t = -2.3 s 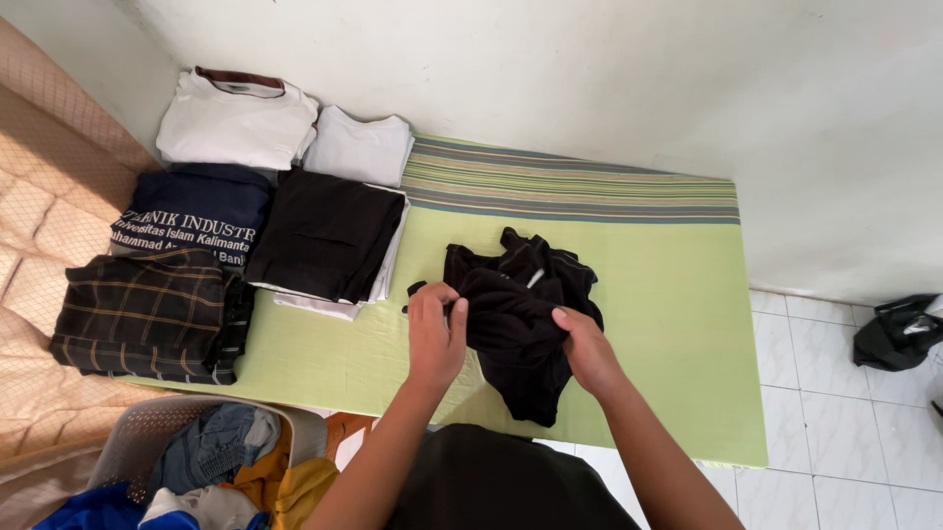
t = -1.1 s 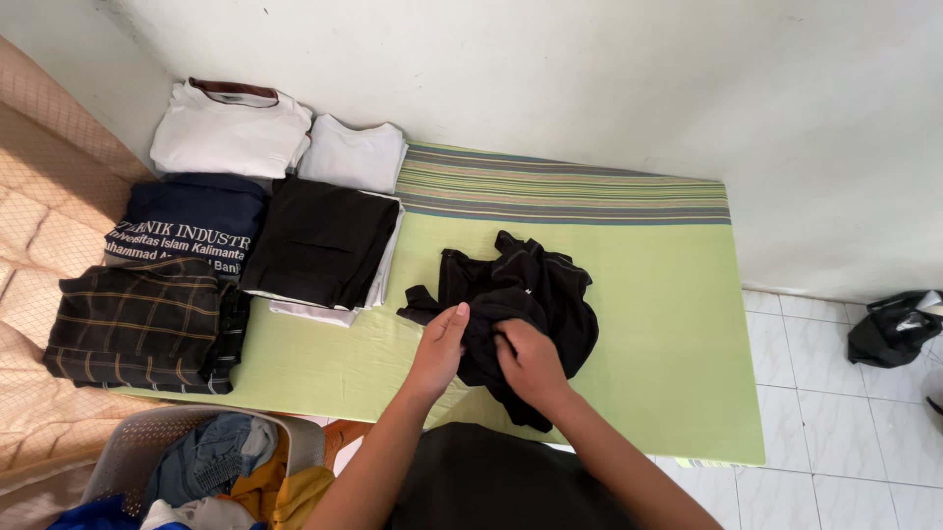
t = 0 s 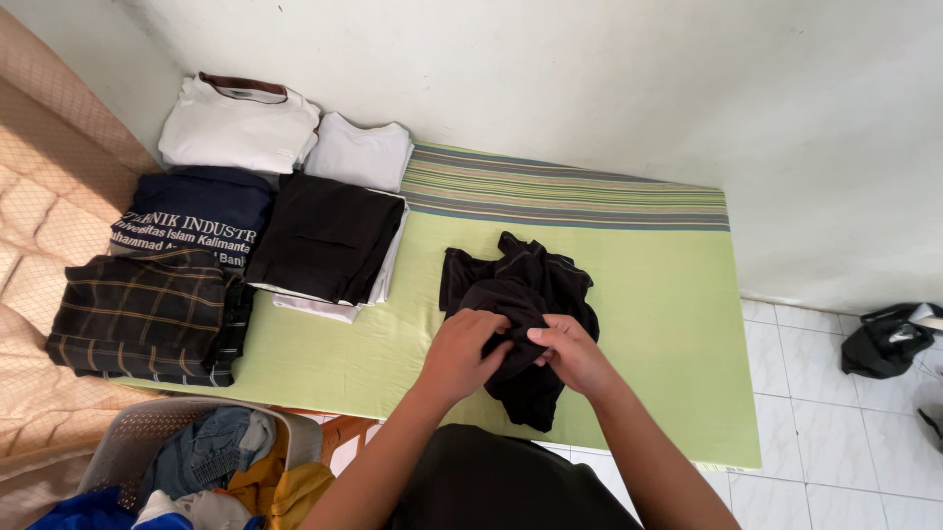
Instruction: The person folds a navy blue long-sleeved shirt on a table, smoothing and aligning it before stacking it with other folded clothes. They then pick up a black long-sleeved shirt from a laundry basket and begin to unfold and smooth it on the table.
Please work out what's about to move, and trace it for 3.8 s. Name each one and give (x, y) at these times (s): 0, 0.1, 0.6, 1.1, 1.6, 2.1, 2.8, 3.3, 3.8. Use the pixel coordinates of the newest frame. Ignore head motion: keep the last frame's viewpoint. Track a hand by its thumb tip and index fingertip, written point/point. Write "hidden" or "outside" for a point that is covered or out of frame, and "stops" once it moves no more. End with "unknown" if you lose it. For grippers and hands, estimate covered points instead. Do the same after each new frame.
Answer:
left hand: (498, 344)/(497, 329) (498, 340)/(496, 328) (419, 289)/(443, 294) (454, 308)/(476, 312) (441, 303)/(453, 306) (493, 333)/(488, 321) (468, 311)/(480, 317) (496, 372)/(479, 307) (497, 337)/(492, 305)
right hand: (533, 328)/(529, 338) (525, 330)/(514, 333) (557, 333)/(561, 327) (492, 356)/(494, 332) (516, 342)/(522, 334) (517, 341)/(522, 329) (492, 354)/(496, 326) (532, 305)/(517, 321) (523, 314)/(502, 313)

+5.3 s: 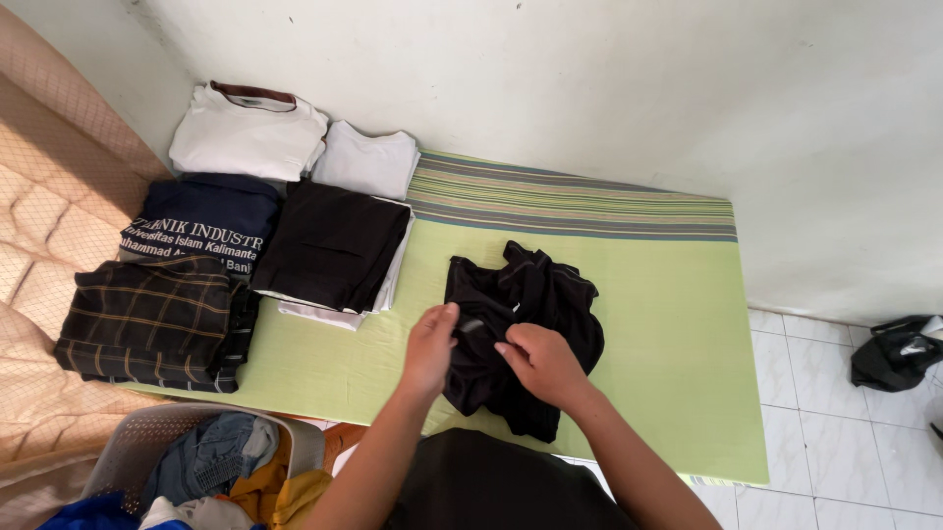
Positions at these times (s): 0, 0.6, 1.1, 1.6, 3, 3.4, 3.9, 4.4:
left hand: (451, 305)/(462, 310) (474, 314)/(484, 313) (488, 330)/(477, 302) (439, 310)/(424, 283) (470, 345)/(462, 339) (471, 357)/(464, 338) (486, 309)/(485, 320) (538, 349)/(531, 357)
right hand: (499, 345)/(518, 350) (510, 316)/(509, 321) (533, 298)/(529, 299) (523, 378)/(541, 343) (608, 346)/(601, 355) (580, 334)/(562, 326) (574, 341)/(589, 320) (574, 329)/(559, 330)

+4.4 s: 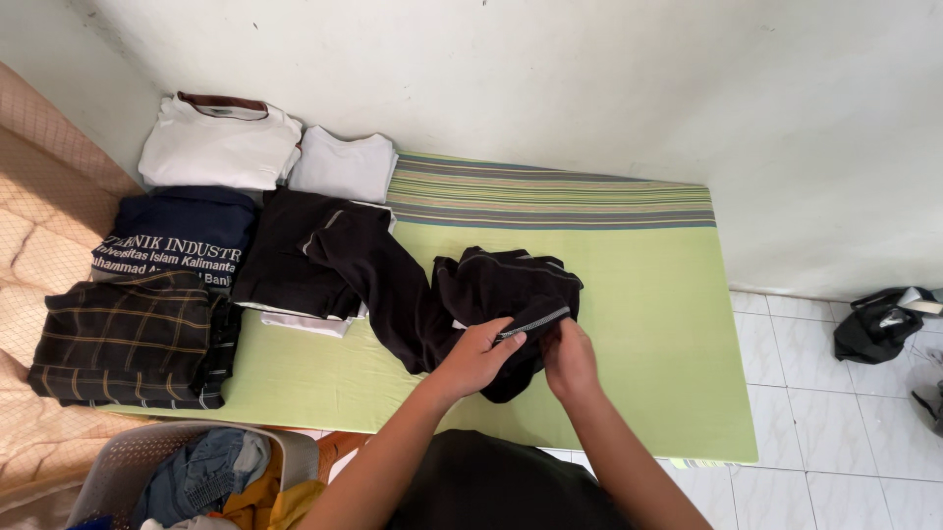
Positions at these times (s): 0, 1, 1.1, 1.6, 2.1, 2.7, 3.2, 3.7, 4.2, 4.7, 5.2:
black long-sleeved shirt: (494, 306) (487, 311) (490, 310) (492, 311) (496, 300) (474, 316) (481, 308) (475, 318) (493, 310) (508, 312) (512, 322)
left hand: (522, 336)/(517, 345) (456, 279)/(461, 265) (475, 290)/(475, 271) (483, 296)/(476, 290) (510, 319)/(483, 308) (380, 274)/(394, 263) (457, 269)/(469, 264) (435, 263)/(444, 265) (510, 323)/(501, 291) (432, 285)/(428, 282) (509, 304)/(502, 299)
right hand: (558, 316)/(544, 318) (531, 334)/(529, 325) (512, 323)/(511, 312) (507, 331)/(507, 321) (531, 298)/(530, 314) (570, 319)/(569, 315) (490, 339)/(491, 332) (539, 314)/(541, 306) (552, 309)/(546, 306) (613, 306)/(608, 304) (561, 322)/(585, 311)

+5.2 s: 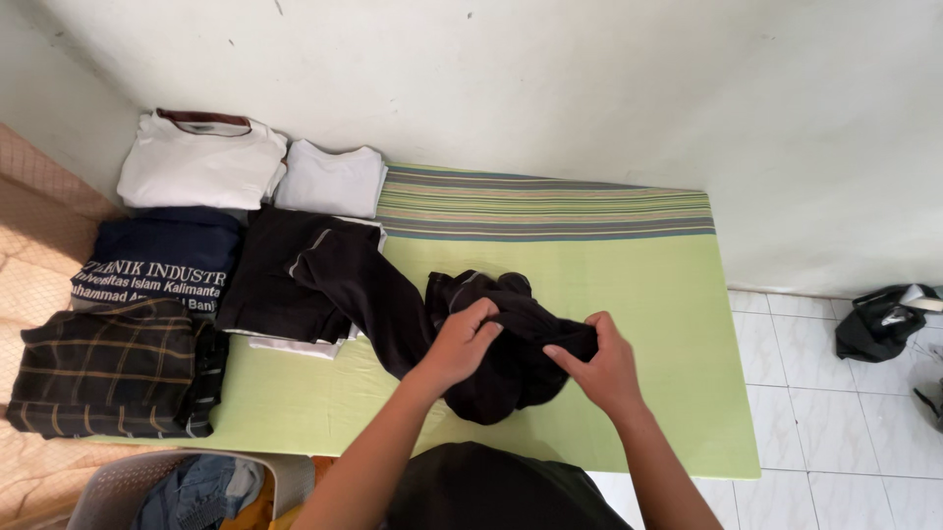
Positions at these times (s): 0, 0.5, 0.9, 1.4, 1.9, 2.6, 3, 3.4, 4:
black long-sleeved shirt: (504, 344) (459, 332) (477, 336) (487, 329) (481, 337) (475, 340) (493, 341) (500, 339) (486, 339)
left hand: (500, 328)/(493, 323) (432, 318)/(415, 327) (458, 354)/(441, 353) (468, 331)/(453, 333) (445, 290)/(442, 315) (403, 299)/(410, 309) (477, 310)/(469, 307) (489, 339)/(498, 324) (464, 341)/(467, 333)
right hand: (554, 343)/(579, 331) (642, 318)/(642, 310) (513, 331)/(512, 310) (539, 306)/(544, 313) (536, 341)/(547, 303) (541, 316)/(528, 311) (538, 319)/(539, 323) (539, 316)/(542, 298) (511, 334)/(514, 325)

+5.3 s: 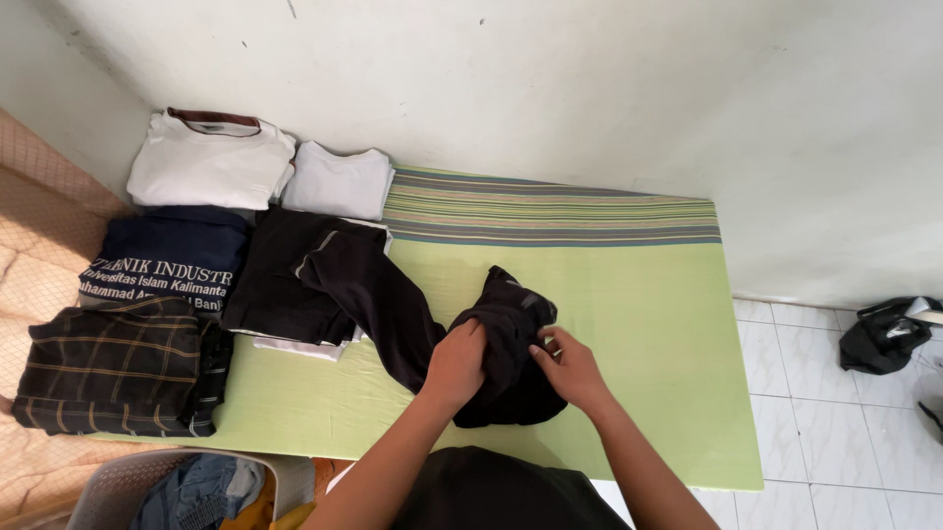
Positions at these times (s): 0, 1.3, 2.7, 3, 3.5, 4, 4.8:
black long-sleeved shirt: (498, 344) (496, 349) (488, 357) (488, 361) (485, 360) (481, 360) (507, 359)
left hand: (480, 353)/(488, 329) (497, 342)/(493, 345) (465, 305)/(461, 316) (481, 316)/(479, 326) (465, 304)/(469, 315) (467, 309)/(468, 316) (506, 347)/(505, 322)
right hand: (536, 348)/(544, 334) (506, 369)/(511, 344) (529, 354)/(524, 345) (513, 347)/(509, 334) (503, 366)/(525, 356) (503, 353)/(510, 332) (558, 301)/(535, 314)

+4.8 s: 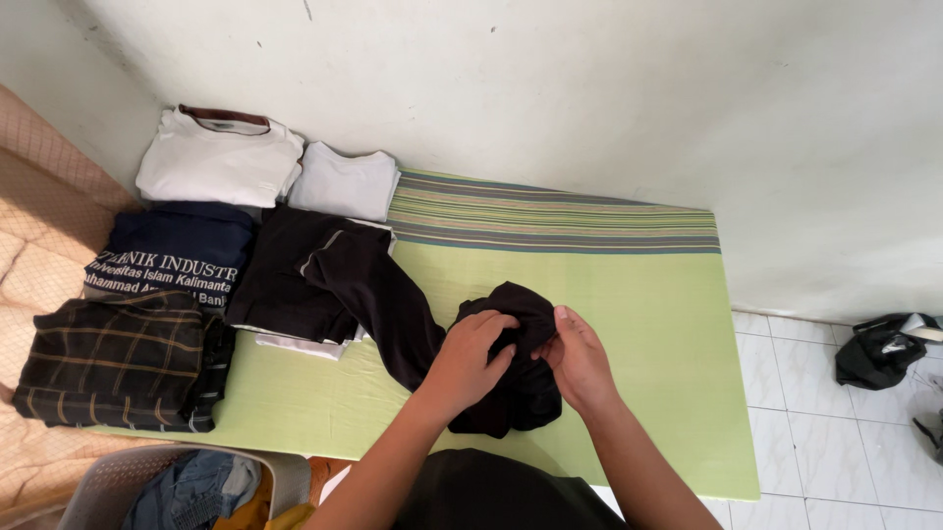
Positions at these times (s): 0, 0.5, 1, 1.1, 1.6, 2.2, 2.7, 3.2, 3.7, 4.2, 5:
black long-sleeved shirt: (513, 362) (508, 363) (509, 363) (518, 363) (511, 360) (506, 365) (502, 365) (492, 356) (499, 366) (498, 367) (495, 360)
left hand: (512, 351)/(513, 326) (499, 347)/(486, 342) (507, 349)/(492, 345) (515, 361)/(499, 356) (505, 337)/(505, 315) (499, 342)/(488, 340) (495, 336)/(484, 328) (452, 311)/(447, 306) (481, 354)/(478, 348) (463, 368)/(452, 346) (523, 434)/(524, 436)
right hand: (564, 307)/(541, 319) (542, 333)/(544, 330) (530, 327)/(525, 333) (538, 314)/(541, 319) (555, 316)/(550, 317) (531, 337)/(527, 315) (536, 328)/(533, 336) (549, 321)/(545, 319) (553, 325)/(539, 321) (657, 378)/(640, 374) (552, 370)/(556, 369)

